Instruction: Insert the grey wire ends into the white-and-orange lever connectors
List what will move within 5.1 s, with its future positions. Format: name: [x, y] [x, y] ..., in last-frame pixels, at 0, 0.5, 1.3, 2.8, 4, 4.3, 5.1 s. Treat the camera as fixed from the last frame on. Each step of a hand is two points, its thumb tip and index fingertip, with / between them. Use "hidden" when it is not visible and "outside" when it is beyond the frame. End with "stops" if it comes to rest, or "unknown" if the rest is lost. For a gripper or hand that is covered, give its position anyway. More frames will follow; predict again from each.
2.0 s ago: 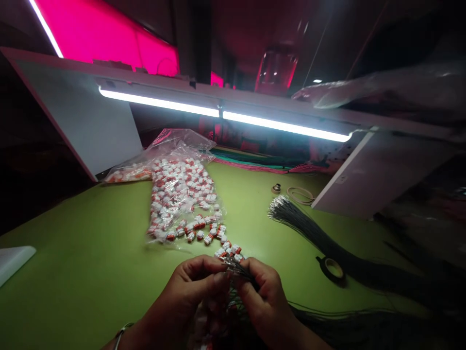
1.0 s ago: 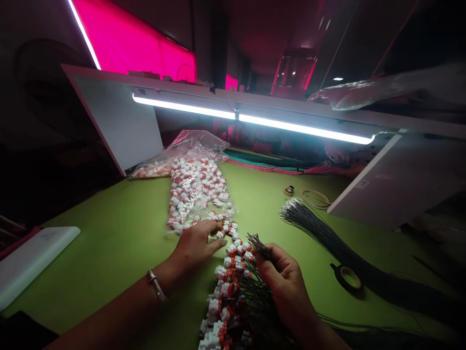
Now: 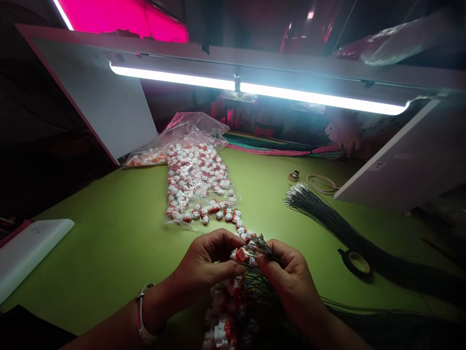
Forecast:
bundle of grey wires with metal ends: [268, 253] [267, 255] [262, 257] [265, 254] [271, 253] [267, 256] [265, 264]
left hand: [249, 271]/[245, 249] [246, 270]/[244, 255] [245, 275]/[243, 276] [246, 275]/[243, 273] [244, 250]/[243, 244] [244, 254]/[242, 249] [250, 264]/[242, 261]
right hand: [254, 253]/[255, 265] [253, 258]/[256, 268] [248, 260]/[251, 273] [257, 255]/[257, 268] [256, 253]/[259, 267] [255, 260]/[260, 272] [257, 271]/[260, 282]

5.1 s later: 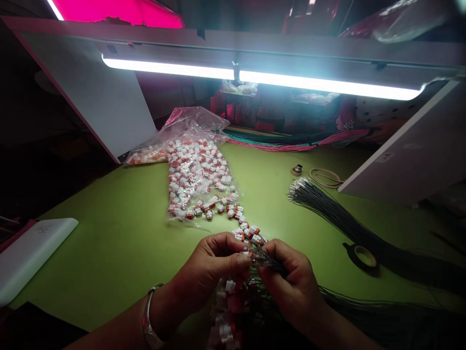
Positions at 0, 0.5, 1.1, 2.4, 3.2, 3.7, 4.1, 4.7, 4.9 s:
bundle of grey wires with metal ends: [269, 261] [266, 266] [269, 251] [272, 251] [267, 254] [270, 259] [268, 261] [266, 257] [265, 262]
white-and-orange lever connector: hidden hidden hidden [243, 249] [242, 252] [243, 255] [245, 257] stops
left hand: [254, 261]/[246, 257] [256, 266]/[247, 263] [251, 261]/[243, 259] [246, 246]/[245, 244] [245, 247]/[240, 250] [247, 250]/[240, 251] [251, 256]/[242, 254] [253, 256]/[244, 258] [254, 260]/[245, 260]
right hand: [261, 268]/[265, 278] [259, 271]/[263, 280] [263, 252]/[262, 261] [258, 254]/[263, 266] [258, 260]/[265, 273] [266, 270]/[267, 277] [263, 273]/[265, 279] [258, 261]/[260, 274] [258, 267]/[259, 279]

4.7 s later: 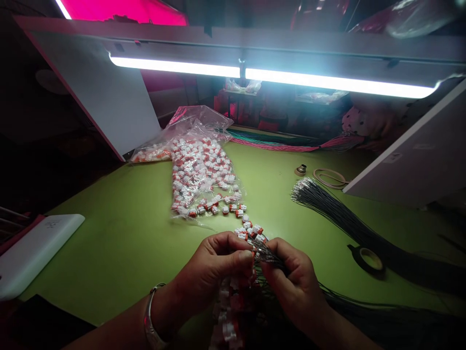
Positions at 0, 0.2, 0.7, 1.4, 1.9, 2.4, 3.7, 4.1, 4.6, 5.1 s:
bundle of grey wires with metal ends: [269, 256] [268, 261] [282, 228] [275, 240] [275, 250] [272, 259] [264, 257] [265, 259] [265, 262] [267, 265]
white-and-orange lever connector: hidden hidden hidden [235, 232] [245, 247] [248, 253] [246, 255] [247, 255] [247, 258] [248, 262]
left hand: [257, 255]/[248, 256] [257, 258]/[248, 259] [238, 233]/[235, 233] [238, 231]/[237, 224] [248, 246]/[245, 240] [251, 254]/[246, 247] [256, 259]/[247, 255] [256, 259]/[249, 256] [257, 260]/[250, 257] [257, 263]/[249, 261]
right hand: [261, 259]/[263, 273] [261, 266]/[263, 277] [275, 233]/[273, 243] [264, 243]/[270, 254] [260, 254]/[266, 267] [264, 268]/[265, 272] [262, 265]/[264, 277] [262, 268]/[265, 278] [262, 274]/[267, 282] [260, 273]/[267, 283]

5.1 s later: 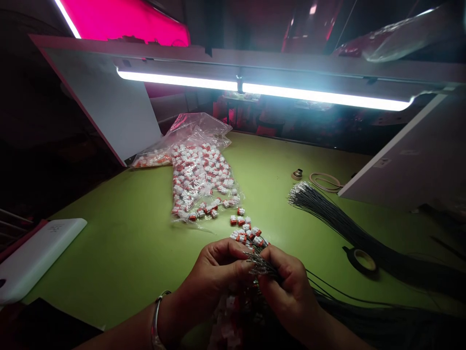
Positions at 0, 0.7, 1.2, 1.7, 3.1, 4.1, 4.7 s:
bundle of grey wires with metal ends: [265, 266] [273, 237] [274, 241] [266, 252] [268, 251] [262, 254] [261, 251]
white-and-orange lever connector: hidden [235, 220] [242, 233] [247, 258] stops
left hand: [255, 263]/[247, 262] [233, 225]/[239, 219] [249, 239]/[244, 234] [263, 260]/[253, 263] [257, 272]/[251, 258] [254, 272]/[244, 259] [254, 273]/[246, 261]
right hand: [258, 274]/[264, 283] [266, 240]/[263, 249] [265, 245]/[268, 253] [255, 260]/[260, 265] [259, 252]/[261, 267] [258, 259]/[265, 276] [254, 256]/[259, 271]

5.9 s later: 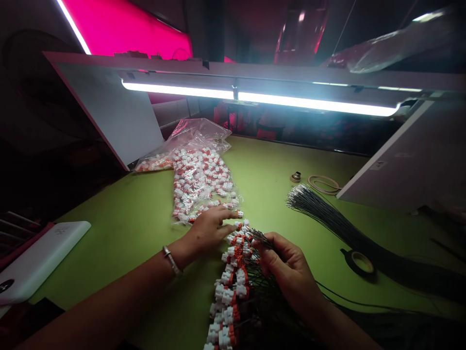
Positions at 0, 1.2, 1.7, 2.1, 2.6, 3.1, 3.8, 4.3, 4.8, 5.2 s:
bundle of grey wires with metal ends: [264, 240] [265, 251] [260, 256] [270, 253] [268, 264] [263, 266] [259, 265] [258, 271] [271, 232] [268, 234]
white-and-orange lever connector: hidden [245, 256] [241, 257] [243, 259] [244, 261] [243, 262] [241, 263] [240, 268] hidden hidden
left hand: [235, 226]/[241, 222] [249, 264]/[248, 254] [248, 261]/[244, 259] [246, 256]/[245, 252] [247, 262]/[244, 252] [248, 267]/[243, 259] [248, 268]/[241, 264] [250, 270]/[244, 267] [235, 230]/[237, 227] [242, 218]/[243, 218]
right hand: [257, 244]/[258, 255] [253, 254]/[256, 266] [249, 259]/[252, 270] [257, 257]/[263, 271] [259, 270]/[264, 280] [257, 274]/[260, 283] [255, 270]/[257, 283] [252, 277]/[256, 286] [266, 236]/[264, 247] [263, 241]/[267, 248]

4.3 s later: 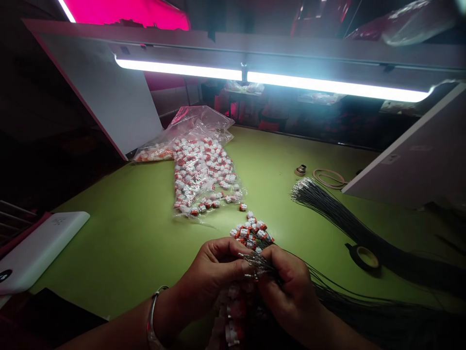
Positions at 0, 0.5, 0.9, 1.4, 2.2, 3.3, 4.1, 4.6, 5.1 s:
bundle of grey wires with metal ends: [265, 265] [280, 226] [276, 228] [271, 241] [271, 251] [265, 258] [263, 261] [279, 232] [269, 242]
white-and-orange lever connector: [242, 207] [242, 207] [242, 204] [253, 243] [249, 249] [248, 257] [245, 261] hidden hidden
left hand: [257, 265]/[251, 262] [240, 223]/[242, 220] [246, 210]/[247, 211] [257, 245]/[251, 241] [253, 244]/[252, 247] [259, 262]/[254, 261] [259, 262]/[254, 263] unknown
right hand: [258, 271]/[262, 280] [274, 231]/[271, 241] [271, 235]/[274, 242] [262, 245]/[264, 254] [260, 253]/[265, 268] [259, 267]/[265, 278] [259, 267]/[266, 282] [273, 235]/[273, 245] [262, 249]/[257, 248]

